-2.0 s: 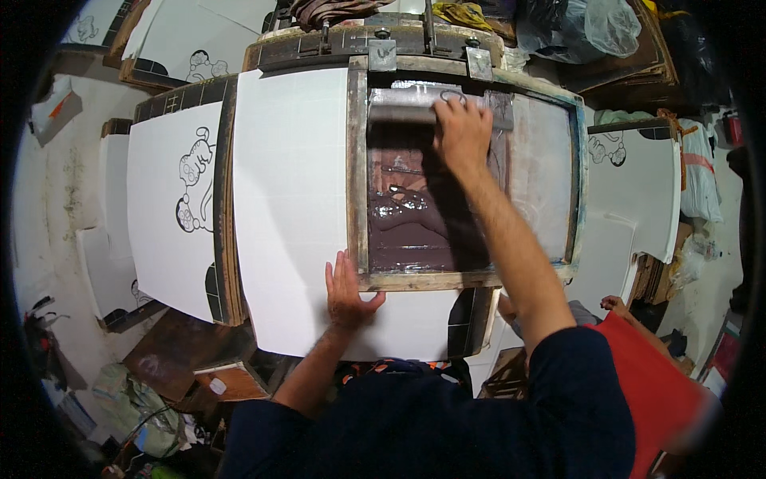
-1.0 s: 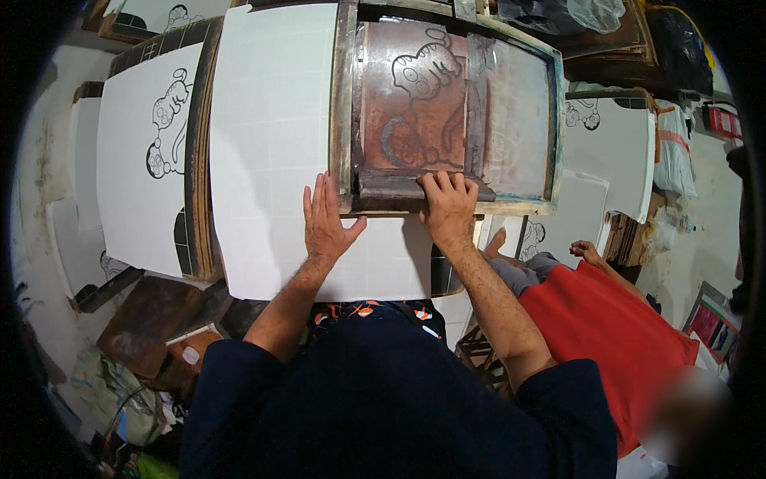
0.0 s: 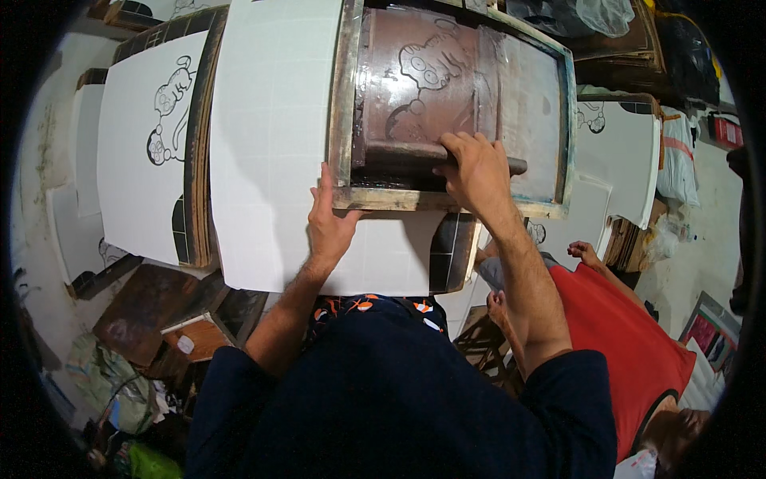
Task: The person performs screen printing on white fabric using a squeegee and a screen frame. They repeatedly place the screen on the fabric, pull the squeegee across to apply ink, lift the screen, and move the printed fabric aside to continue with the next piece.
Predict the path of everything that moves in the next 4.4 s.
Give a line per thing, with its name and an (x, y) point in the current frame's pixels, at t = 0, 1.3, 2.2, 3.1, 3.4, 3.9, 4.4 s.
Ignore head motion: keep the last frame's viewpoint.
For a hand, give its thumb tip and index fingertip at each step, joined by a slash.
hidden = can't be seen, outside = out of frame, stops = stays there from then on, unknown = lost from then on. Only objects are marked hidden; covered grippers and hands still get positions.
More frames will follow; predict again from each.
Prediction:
ink-stained squeegee: (443, 157) (435, 197) hidden (470, 4) (384, 65) hidden hidden
wooden screen printing frame: (455, 102) (462, 103) outside outside outside outside outside
board with printed white fabric: (153, 144) (153, 144) (154, 155) (279, 164) (298, 149) (341, 142) (341, 141)
left hand: (358, 206)/(321, 162) (355, 206)/(321, 160) (211, 220)/(197, 200) (278, 225)/(259, 203) (206, 233)/(193, 237) (247, 228)/(229, 226) (244, 224)/(219, 222)
right hand: (442, 168)/(444, 145) (439, 208)/(436, 183) unknown

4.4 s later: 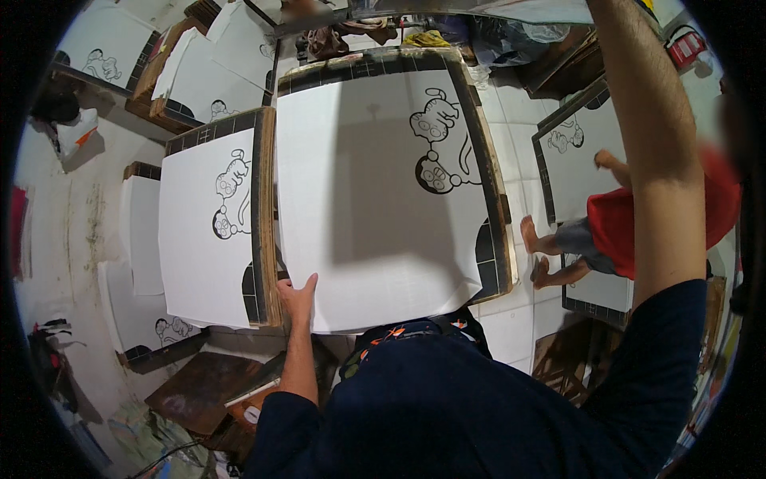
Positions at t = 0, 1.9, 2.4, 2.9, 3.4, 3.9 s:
ink-stained squeegee: hidden (426, 109) (421, 86) (450, 185) (451, 187) (448, 177)
wooden screen printing frame: (479, 8) (457, 148) (456, 149) (459, 144) (462, 142) (456, 139)
board with printed white fabric: (383, 198) (364, 195) stops
left hand: (312, 278)/(288, 281) (416, 254)/(379, 225) (414, 255)/(378, 224) (412, 246)/(379, 216) (411, 236)/(372, 208) (410, 242)/(373, 211)
right hand: outside (433, 109)/(425, 102) (425, 90)/(416, 81) (453, 195)/(446, 175) (457, 191)/(448, 175) (456, 186)/(445, 168)

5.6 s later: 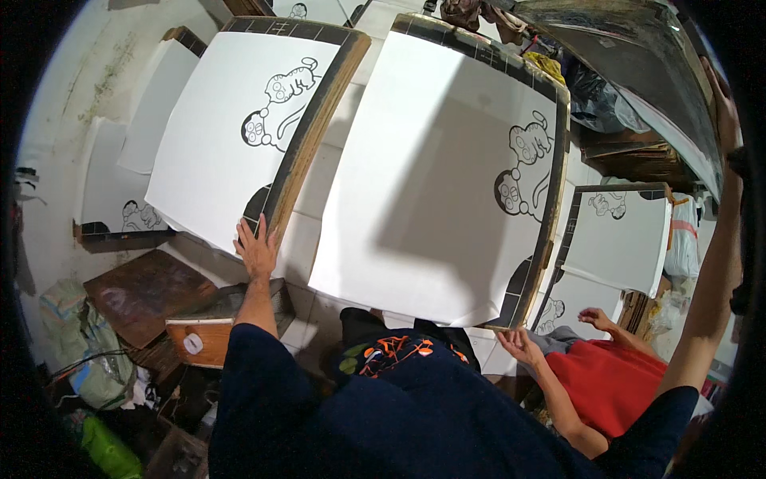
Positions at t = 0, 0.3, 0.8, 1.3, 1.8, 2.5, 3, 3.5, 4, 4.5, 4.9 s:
ink-stained squeegee: hidden hidden hidden hidden hidden hidden (587, 151) (496, 241) stops
wooden screen printing frame: (634, 72) (633, 69) (630, 67) (636, 92) (639, 101) (628, 154) (617, 189) (498, 179) (467, 157) (472, 175) (502, 174)
board with printed white fabric: (245, 138) (244, 130) (285, 142) (375, 199) (421, 190) (422, 185) (445, 257) stops
spray bottle with purple nozzle: hidden hidden hidden hidden hidden hidden hidden hidden (435, 273) (484, 291) (534, 308)
left hand: (271, 234)/(260, 214) (267, 224)/(273, 197) (378, 216)/(401, 180) (270, 245)/(253, 242) (326, 217)/(303, 210) (327, 211)/(295, 204) (499, 197)/(478, 121) (395, 226)/(388, 188) (376, 223)/(373, 195) (388, 237)/(378, 200) (395, 233)/(387, 194)
right hand: (704, 68)/(698, 57) (691, 45)/(695, 69) (686, 48)/(701, 79) (681, 41)/(692, 66) (682, 30)/(690, 51) unknown

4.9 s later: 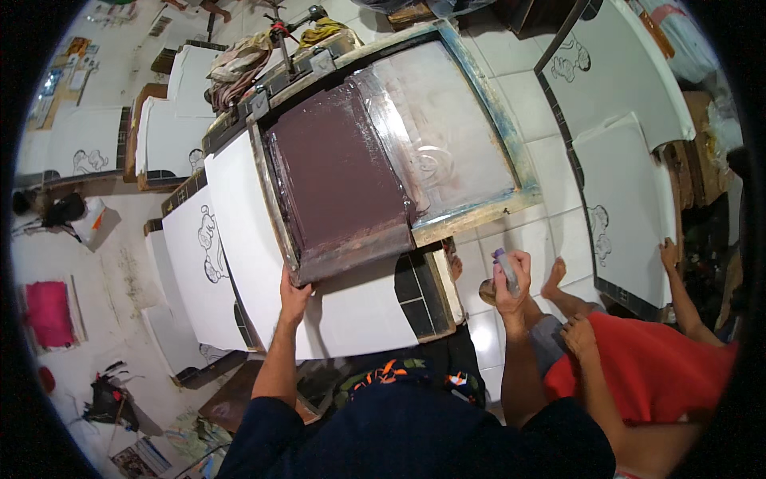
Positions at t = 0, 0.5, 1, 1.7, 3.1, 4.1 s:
ink-stained squeegee: (354, 251) (354, 251) (354, 251) (354, 251) (354, 251) (360, 203)
wooden screen printing frame: (389, 150) (386, 145) (388, 144) (388, 147) (391, 173) (355, 160)
spray bottle with purple nozzle: (503, 273) (490, 244) (482, 220) (452, 268) hidden hidden
left hand: (313, 283)/(293, 256) (323, 275)/(299, 245) (325, 275)/(301, 246) (322, 278)/(300, 250) (306, 294)/(286, 273) (349, 271)/(301, 250)
right hand: (494, 265)/(498, 252) (474, 225)/(480, 228) (460, 201)/(469, 203) (429, 265)/(435, 255) (463, 246)/(467, 238) (363, 211)/(354, 192)

